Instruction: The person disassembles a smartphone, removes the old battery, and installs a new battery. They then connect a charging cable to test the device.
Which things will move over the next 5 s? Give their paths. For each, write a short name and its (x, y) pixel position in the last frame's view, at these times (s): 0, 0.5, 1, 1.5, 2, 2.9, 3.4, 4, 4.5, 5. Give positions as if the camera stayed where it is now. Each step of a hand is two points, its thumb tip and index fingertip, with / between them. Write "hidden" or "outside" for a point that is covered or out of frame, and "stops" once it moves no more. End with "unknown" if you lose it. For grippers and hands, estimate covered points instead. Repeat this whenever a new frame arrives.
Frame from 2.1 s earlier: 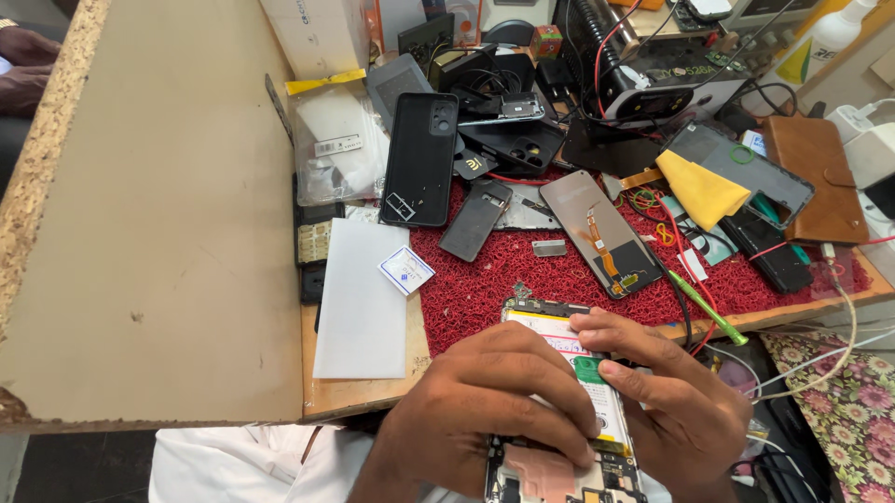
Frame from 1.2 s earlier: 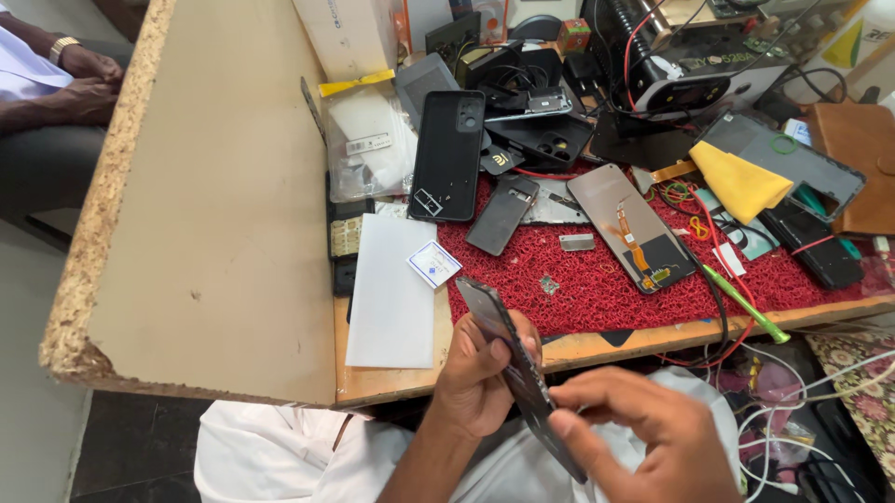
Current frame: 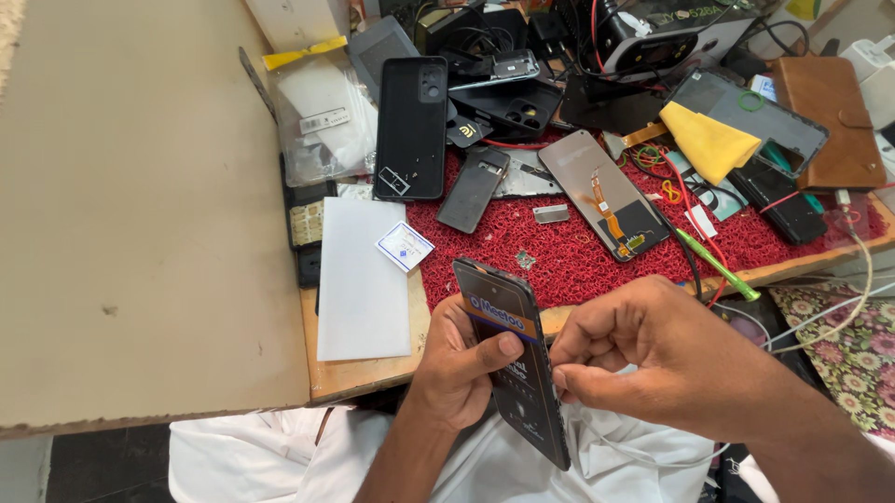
smartphone with printed screen film: (516, 363) (511, 361) (511, 366) (535, 392) (537, 393) (522, 388) (518, 388) (525, 395) (520, 390) (521, 389)
left hand: (516, 341)/(517, 322) (515, 346)/(514, 328) (514, 355)/(513, 332) (505, 357)/(525, 347) (505, 350)/(534, 351) (511, 361)/(510, 338) (504, 359)/(511, 343) (506, 362)/(518, 349) (512, 363)/(515, 345) (512, 358)/(514, 341)
right hand: (560, 393)/(559, 391) (559, 393)/(558, 394) (555, 400)/(562, 405) (571, 421)/(567, 419) (573, 404)/(579, 396) (571, 405)/(576, 404) (557, 405)/(569, 404) (563, 411)/(573, 416) (570, 412)/(583, 422) (570, 409)/(580, 414)

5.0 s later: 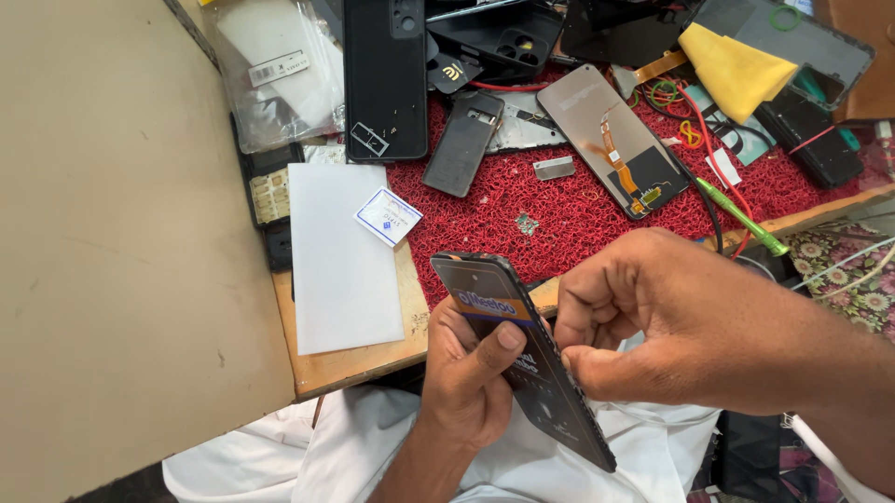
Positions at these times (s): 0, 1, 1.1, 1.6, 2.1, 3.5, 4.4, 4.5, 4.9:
smartphone with printed screen film: (524, 361) (526, 353) (527, 352) (529, 350) (532, 347) (562, 352) (505, 250) (503, 249) (466, 250)
white charging cable: hidden (688, 421) (688, 421) (688, 421) (688, 421) (688, 421) (726, 397) (690, 374) outside
left hand: (514, 329)/(515, 308) (517, 318)/(515, 302) (516, 317)/(515, 300) (523, 312)/(519, 296) (529, 312)/(525, 295) (576, 320)/(570, 302) (463, 201)/(472, 197) (459, 201)/(468, 198) (426, 205)/(438, 195)
right hand: (578, 379)/(589, 384) (572, 363)/(580, 364) (575, 362)/(580, 362) (574, 360)/(569, 356) (576, 359)/(569, 351) (617, 356)/(612, 355) (657, 394)/(637, 347) (634, 393)/(629, 344) (601, 455)/(608, 392)

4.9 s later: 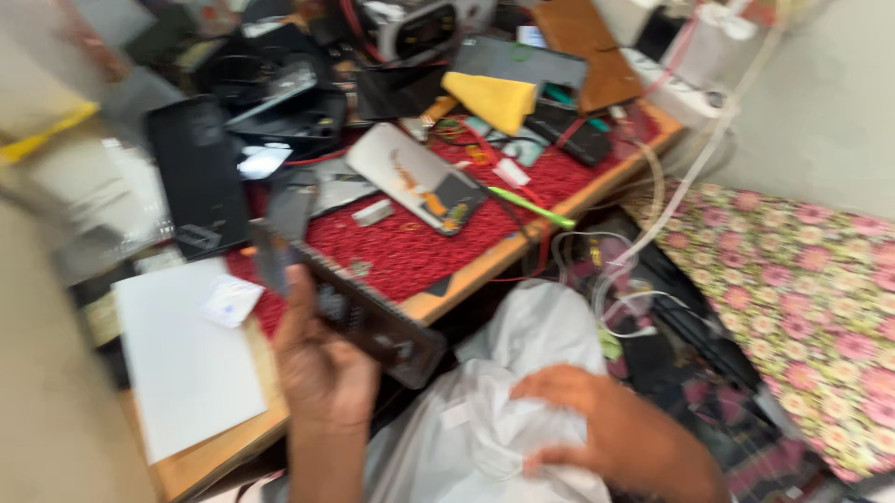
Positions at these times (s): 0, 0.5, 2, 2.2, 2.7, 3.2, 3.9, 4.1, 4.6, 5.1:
smartphone with printed screen film: (350, 305) (338, 311) (362, 326) (361, 325) (365, 326) (365, 328) (357, 335) (358, 337) (375, 342) (403, 351)
cream charging cable: (723, 121) (723, 121) (723, 121) (723, 121) (723, 121) (723, 121) (723, 121) (723, 121) (679, 146) (796, 285)
white charging cable: (482, 444) (482, 444) (482, 444) (482, 444) (482, 444) (482, 444) (482, 444) (482, 444) (482, 444) (703, 357)
left hand: (295, 276)/(308, 263) (290, 284)/(295, 277) (316, 298)/(317, 289) (317, 298)/(320, 287) (323, 299)/(323, 288) (324, 300)/(323, 290) (321, 306)/(319, 293) (322, 308)/(324, 297) (338, 313)/(335, 296) (371, 317)/(375, 307)
right hand: (535, 453)/(525, 390) (649, 240)/(682, 224) (568, 251)/(564, 244) (688, 292)/(669, 296) (731, 324)/(733, 317) (599, 119)/(619, 114) (732, 151)/(736, 150) (676, 196)/(667, 195) (596, 213)/(592, 215) (838, 280)/(819, 285)

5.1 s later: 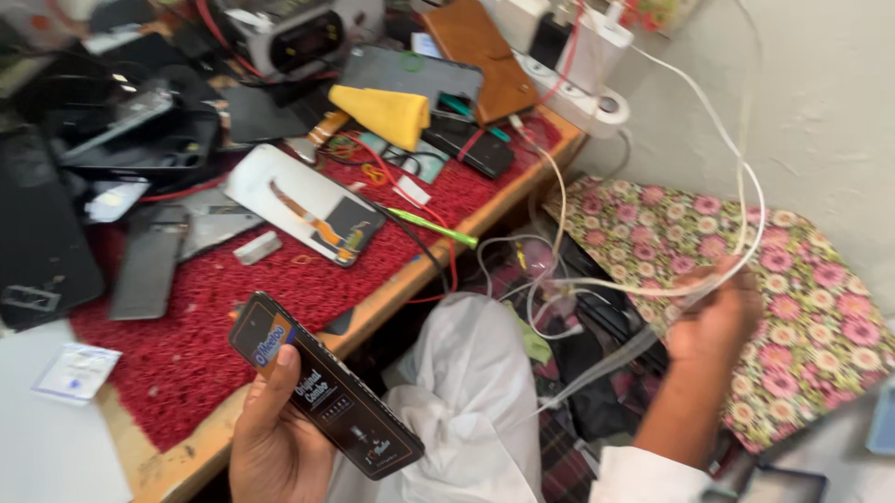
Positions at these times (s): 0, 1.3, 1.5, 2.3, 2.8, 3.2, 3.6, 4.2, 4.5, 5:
smartphone with printed screen film: (326, 384) (319, 391) (324, 378) (230, 330) (213, 341) (223, 343) (216, 356) (90, 437) (109, 424) (152, 389)
cream charging cable: (685, 289) (612, 340) (623, 455) (286, 456) (298, 414) (310, 419) (322, 428) (295, 465) (306, 448) (323, 426)
white charging cable: (615, 361) (551, 301) (551, 301) (551, 301) (551, 301) (551, 301) hidden hidden hidden hidden
left hand: (286, 352)/(291, 341) (275, 360)/(285, 347) (271, 349)/(283, 335) (147, 319)/(151, 300) (128, 334)/(140, 309) (142, 333)/(151, 315) (136, 346)/(147, 332) outside outside/(18, 402) (44, 397)/(72, 368)
right hand: (736, 261)/(721, 267) (629, 354)/(629, 344) (559, 410)/(547, 366) (384, 404)/(377, 345) (355, 401)/(343, 363) (361, 410)/(349, 374) (367, 428)/(350, 394) (298, 498)/(289, 463) (309, 481)/(298, 447) (336, 447)/(325, 419)

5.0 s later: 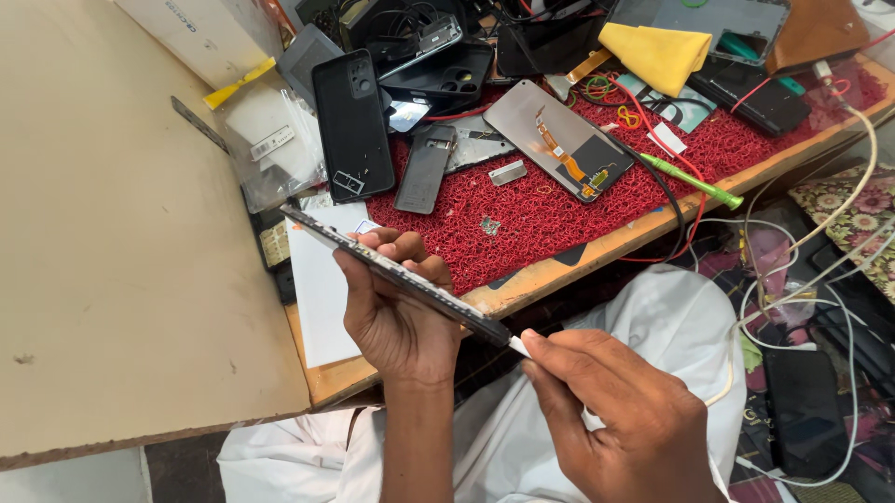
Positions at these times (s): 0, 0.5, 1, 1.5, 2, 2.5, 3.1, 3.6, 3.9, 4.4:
smartphone with printed screen film: (396, 275) (408, 273) (446, 282) (489, 265) (498, 275) (499, 270) (563, 246) (579, 250) (576, 249) (567, 251)
cream charging cable: (520, 347) (526, 355) (698, 402) (706, 403) (704, 387) (705, 379) (589, 418) (591, 415) (717, 349) (540, 426)
left hand: (334, 259)/(354, 243) (354, 257)/(376, 243) (394, 265)/(414, 250) (455, 234)/(436, 212) (471, 255)/(461, 236) (477, 247)/(471, 236) (473, 224)/(567, 197) (502, 246)/(619, 216) (500, 250)/(611, 223) (493, 252)/(602, 216)
right hand: (531, 368)/(530, 339) (528, 372)/(536, 340) (531, 360)/(535, 343) (555, 341)/(553, 323) (564, 343)/(564, 319) (565, 353)/(569, 316) (585, 348)/(579, 307) (591, 357)/(587, 321) (598, 365)/(596, 326) (638, 351)/(643, 298)

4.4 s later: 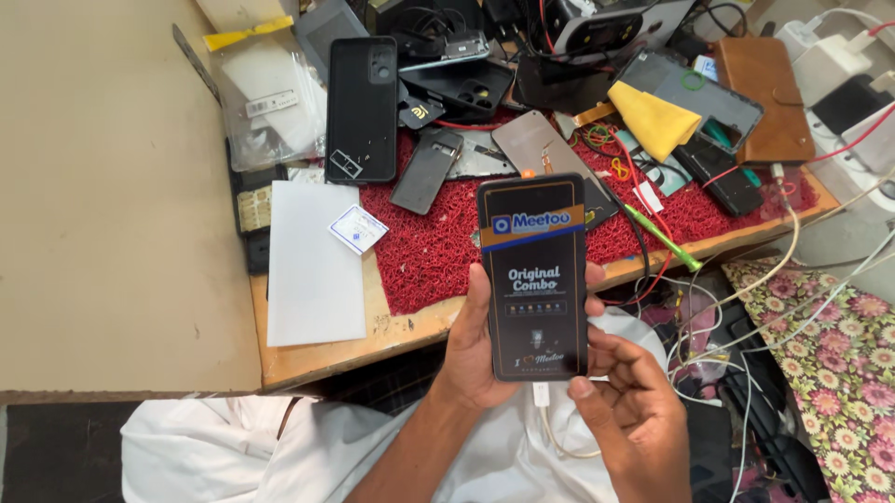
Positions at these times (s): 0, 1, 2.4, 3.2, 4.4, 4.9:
smartphone with printed screen film: (534, 278) (643, 308) (515, 304) (505, 342) (527, 354) (537, 356)
left hand: (468, 265)/(574, 252) (628, 382)/(642, 285) (498, 288)/(516, 274) (503, 322)/(516, 284) (526, 340)/(533, 304) (540, 340)/(545, 305)
right hand: (578, 383)/(590, 335) (625, 362)/(655, 298) (539, 351)/(540, 329) (553, 362)/(542, 354) (582, 379)/(574, 371) (600, 381)/(593, 373)

